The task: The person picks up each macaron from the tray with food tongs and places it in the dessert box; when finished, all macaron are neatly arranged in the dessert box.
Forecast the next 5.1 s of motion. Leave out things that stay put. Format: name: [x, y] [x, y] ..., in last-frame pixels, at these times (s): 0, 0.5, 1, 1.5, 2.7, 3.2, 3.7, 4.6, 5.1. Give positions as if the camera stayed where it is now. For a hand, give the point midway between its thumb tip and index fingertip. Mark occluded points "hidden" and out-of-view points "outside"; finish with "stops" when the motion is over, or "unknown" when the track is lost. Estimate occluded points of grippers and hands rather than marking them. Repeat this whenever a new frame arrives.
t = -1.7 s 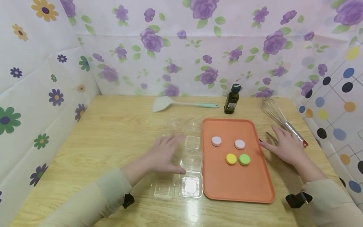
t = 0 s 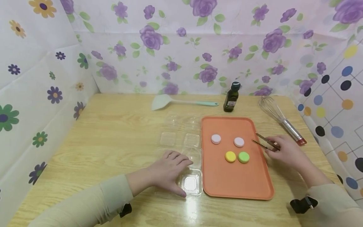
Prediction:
metal food tongs: [290, 156] [288, 162] [285, 162] [278, 159] [237, 171] [233, 173] [233, 174] [238, 174] [254, 168]
green macaron: [243, 157] [243, 157] [243, 157] [236, 154] [199, 179] [195, 182] stops
left hand: [187, 176] [187, 177] [187, 178] [186, 178] [184, 180] [186, 180] [186, 181] [186, 180] [186, 158]
right hand: [261, 145] [253, 156] [251, 158] [244, 155] [209, 176] [204, 178] [202, 179] [207, 177] [220, 167]

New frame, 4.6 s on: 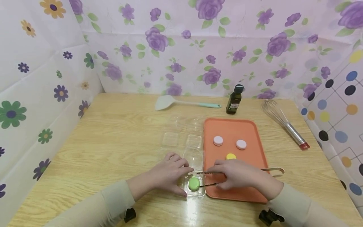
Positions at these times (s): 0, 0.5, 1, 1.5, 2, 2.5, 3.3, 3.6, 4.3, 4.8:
metal food tongs: [240, 175] [256, 170] [270, 167] [274, 167] [265, 161] [250, 148] [231, 140] [230, 139] [229, 139] [234, 140]
yellow macaron: [231, 158] [231, 158] [231, 158] [232, 158] [223, 152] [212, 140] [197, 137] [196, 139] stops
left hand: [188, 181] [189, 159] [187, 135] [188, 133] [188, 133] [189, 135] [191, 136] [191, 136] [187, 134] unknown
right hand: [209, 178] [222, 168] [235, 161] [238, 160] [231, 155] [219, 143] [203, 138] [202, 140] [201, 140] [205, 137]

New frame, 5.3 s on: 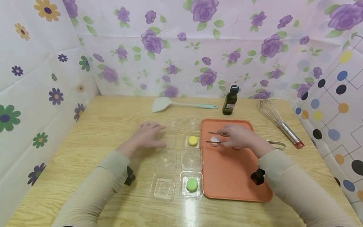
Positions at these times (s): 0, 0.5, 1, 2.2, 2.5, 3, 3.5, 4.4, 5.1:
metal food tongs: [246, 141] [252, 144] [252, 145] [216, 135] [208, 135] [201, 134] [199, 134] [216, 135] [251, 141]
pale pink macaron: [215, 141] [215, 140] [215, 140] [182, 133] [175, 134] [169, 136] [168, 138] stops
right hand: [215, 138] [221, 141] [222, 142] [190, 135] [183, 135] [177, 137] [176, 139] [189, 135] [220, 136]

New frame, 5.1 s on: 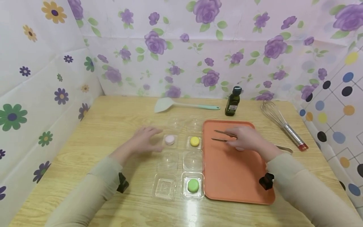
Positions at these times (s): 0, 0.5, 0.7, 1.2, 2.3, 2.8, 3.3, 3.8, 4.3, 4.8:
metal food tongs: [253, 143] [272, 150] [275, 151] [279, 153] [258, 149] [249, 148] [231, 153] [217, 160] [202, 168] [198, 169]
pale pink macaron: [240, 146] [240, 146] [240, 146] [240, 146] [221, 141] [211, 143] [195, 152] [181, 165] [167, 180] [165, 182]
left hand: [161, 139] [158, 155] [157, 162] [158, 173] [161, 183] stops
right hand: [222, 137] [238, 142] [241, 145] [243, 148] [225, 143] [217, 144] [202, 152] [189, 163] [175, 176] [172, 178]

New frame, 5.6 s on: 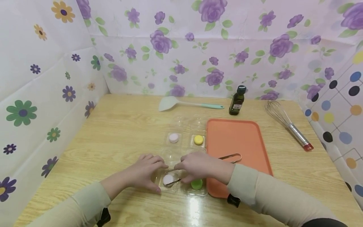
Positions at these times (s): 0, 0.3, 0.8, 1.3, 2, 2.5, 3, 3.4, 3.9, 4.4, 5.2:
metal food tongs: [204, 167] [212, 164] [237, 159] [265, 158] [295, 161] [300, 163] [300, 163] [302, 166] stops
left hand: [163, 177] [163, 177] [164, 175] [175, 162] [183, 155] [185, 154] [187, 154] [186, 154] [186, 155] [186, 156] [188, 153]
right hand: [177, 174] [184, 168] [208, 157] [234, 148] [263, 142] [274, 143] [274, 142] [273, 141] [228, 146] [207, 157] [203, 156]

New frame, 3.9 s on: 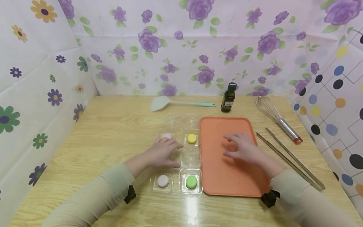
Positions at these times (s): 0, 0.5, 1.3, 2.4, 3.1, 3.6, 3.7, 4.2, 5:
clear plastic dessert box lid: [190, 158] [190, 158] [190, 158] [190, 152] [191, 148] [190, 148] [190, 149] [191, 150] [191, 152]
left hand: [180, 154] [179, 155] [181, 153] [183, 149] [183, 145] [183, 146] [183, 147] stops
right hand: [221, 144] [201, 155] [197, 155] [195, 150] [194, 144] [195, 138] [195, 139] [194, 140] [193, 147]

